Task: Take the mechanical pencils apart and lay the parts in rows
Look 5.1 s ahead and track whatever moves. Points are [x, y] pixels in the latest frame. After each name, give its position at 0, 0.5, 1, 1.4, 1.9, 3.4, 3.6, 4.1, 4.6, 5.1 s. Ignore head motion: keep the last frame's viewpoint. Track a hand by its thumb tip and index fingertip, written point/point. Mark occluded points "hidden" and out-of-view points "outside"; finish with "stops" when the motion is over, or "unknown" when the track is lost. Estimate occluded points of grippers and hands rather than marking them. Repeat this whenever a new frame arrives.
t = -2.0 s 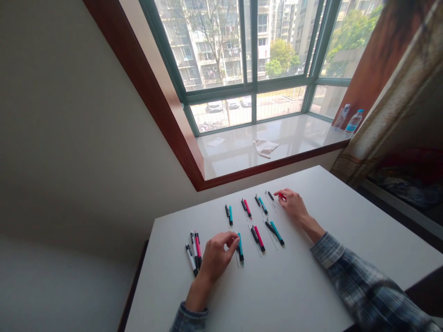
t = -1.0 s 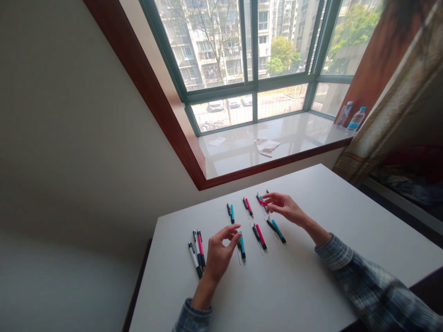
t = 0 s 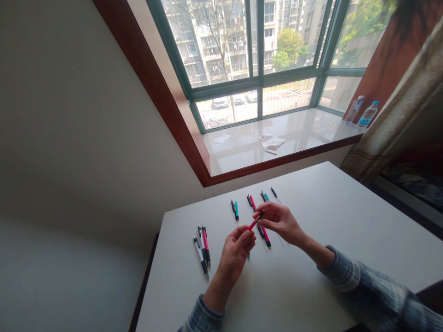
pink pencil barrel with black end: [255, 222] [276, 190] [284, 194] [282, 194] [280, 194] [282, 198] stops
left hand: [251, 231]/[249, 228] [247, 230]/[244, 228] [249, 232]/[248, 230] [250, 232]/[248, 230] [250, 232]/[248, 230] [253, 232]/[255, 228] [250, 231]/[254, 228] [247, 231]/[252, 228] [248, 231]/[252, 228] [254, 237]/[257, 234]
right hand: [259, 224]/[257, 212] [279, 195]/[281, 194] [287, 196]/[285, 196] [286, 196]/[283, 197] [283, 197]/[280, 196] [259, 221]/[256, 222] [273, 190]/[271, 190] [278, 188]/[275, 189] stops

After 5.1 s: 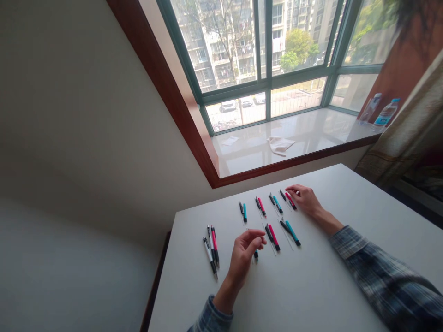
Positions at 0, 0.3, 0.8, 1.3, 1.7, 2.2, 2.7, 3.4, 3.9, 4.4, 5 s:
pink mechanical pencil (barrel with black end): [215, 243] [215, 243] [215, 243] [218, 243] [229, 238] [237, 235] [265, 232] [261, 244] [254, 191] [252, 195] [270, 202]
white and black mechanical pencil: [211, 243] [211, 243] [211, 243] [217, 244] [222, 244] [222, 253] [222, 264] hidden hidden hidden hidden
left hand: [263, 238]/[266, 235] [246, 240]/[248, 236] [225, 249]/[222, 241] [225, 251]/[223, 242] [226, 254]/[228, 243] [238, 247]/[237, 241] [262, 243]/[267, 234] [245, 235]/[254, 227] [236, 193]/[241, 185] [237, 192]/[237, 189] [263, 197]/[255, 199]
right hand: [289, 191]/[285, 191] [291, 191]/[287, 191] [296, 191]/[291, 191] [296, 193]/[292, 193] [295, 196]/[291, 196] [295, 197]/[290, 196] [273, 242]/[267, 239] [273, 252]/[265, 266] [275, 210]/[263, 217] [267, 214]/[258, 214] [266, 210]/[265, 214]

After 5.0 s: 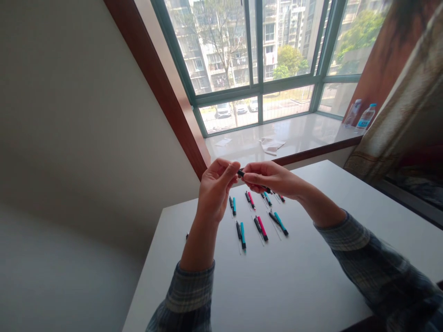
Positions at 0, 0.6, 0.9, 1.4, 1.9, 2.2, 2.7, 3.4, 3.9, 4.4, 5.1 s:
pink mechanical pencil (barrel with black end): [253, 181] [258, 182] [260, 180] [254, 179] [253, 180] [249, 178] [244, 170] [250, 180] [250, 181] [249, 189] [238, 178]
left hand: [241, 163]/[235, 170] [234, 162]/[233, 159] [226, 160]/[226, 157] [243, 168]/[244, 160] [240, 169]/[246, 160] [238, 165]/[242, 164] [233, 159]/[234, 158] [232, 164]/[238, 154] [227, 159]/[241, 152] [226, 175]/[250, 165] [225, 159]/[237, 177]
right hand: [245, 178]/[246, 186] [248, 180]/[249, 186] [250, 173]/[252, 180] [251, 172]/[245, 182] [250, 174]/[248, 186] [248, 173]/[245, 186] [243, 168]/[245, 183] [247, 172]/[248, 186] [246, 175]/[250, 186] [247, 187]/[258, 200] [239, 181]/[245, 190]

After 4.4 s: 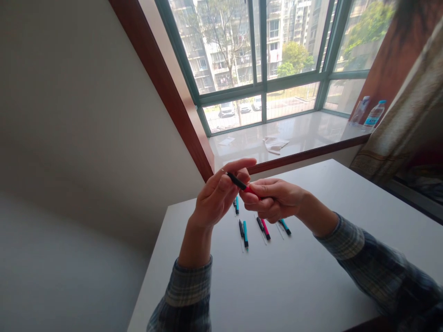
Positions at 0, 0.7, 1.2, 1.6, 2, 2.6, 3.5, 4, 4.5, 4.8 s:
pink mechanical pencil (barrel with black end): [249, 190] [238, 178] [243, 177] [263, 185] [286, 219] [286, 225] [284, 229] [285, 226] [283, 229] [289, 224]
black pencil grip section: hidden hidden hidden hidden hidden [273, 218] [257, 213] [264, 218] [262, 214] [239, 206]
thin translucent lead tube: hidden hidden hidden hidden hidden hidden [273, 225] [278, 225] [274, 226] [258, 217]
left hand: [225, 176]/[250, 166] [225, 160]/[237, 177] [239, 167]/[235, 166] [257, 175]/[260, 175] [281, 212]/[285, 210] [279, 222]/[275, 215] [256, 212]/[259, 210] [275, 220]/[274, 225] [270, 217]/[269, 221] [247, 206]/[248, 210]
right hand: [247, 187]/[258, 201] [239, 181]/[246, 191] [243, 181]/[241, 186] [262, 184]/[257, 192] [285, 219]/[280, 224] [280, 231]/[277, 229] [279, 225]/[279, 230] [281, 222]/[281, 228] [278, 226]/[279, 232] [280, 225]/[281, 229]

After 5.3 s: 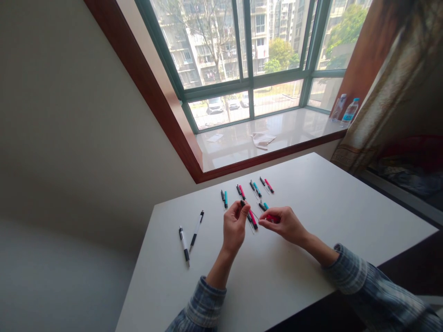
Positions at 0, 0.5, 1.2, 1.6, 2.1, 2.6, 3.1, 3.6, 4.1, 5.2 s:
pink mechanical pencil (barrel with black end): [271, 219] [286, 209] [287, 213] [288, 214] [292, 203] [272, 199] [261, 207] [261, 207] [254, 206] [289, 200]
black pencil grip section: [243, 203] [233, 201] [240, 204] [243, 204] [245, 205] [247, 208] [247, 210] stops
thin translucent lead tube: [255, 215] [276, 207] [275, 209] [277, 210] [275, 216] stops
left hand: [250, 204]/[249, 209] [240, 200]/[241, 206] [247, 203]/[247, 207] [251, 205]/[251, 210] [253, 206]/[253, 210] [255, 208]/[256, 211] [257, 211]/[258, 214] [259, 213]/[259, 218] [255, 212]/[256, 216] [259, 211]/[259, 214]
right hand: [259, 222]/[261, 223] [280, 210]/[284, 214] [282, 215]/[286, 219] [282, 214]/[286, 218] [285, 204]/[286, 204] [273, 201]/[269, 197] [262, 211]/[261, 202] [260, 211]/[259, 200] [253, 208]/[253, 201] [287, 199]/[290, 201]

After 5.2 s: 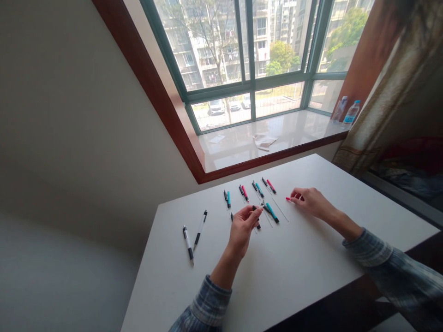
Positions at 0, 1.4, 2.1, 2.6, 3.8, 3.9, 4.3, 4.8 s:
left hand: [263, 209]/[262, 212] [265, 210]/[265, 212] [267, 210]/[268, 212] [258, 205]/[257, 205] [268, 210]/[267, 212] stops
right hand: [290, 198]/[292, 201] [268, 212]/[267, 212] [267, 211]/[264, 217] [286, 205]/[289, 208] [280, 208]/[278, 207] [275, 211]/[271, 206] [268, 211]/[264, 209] [277, 182]/[275, 182]

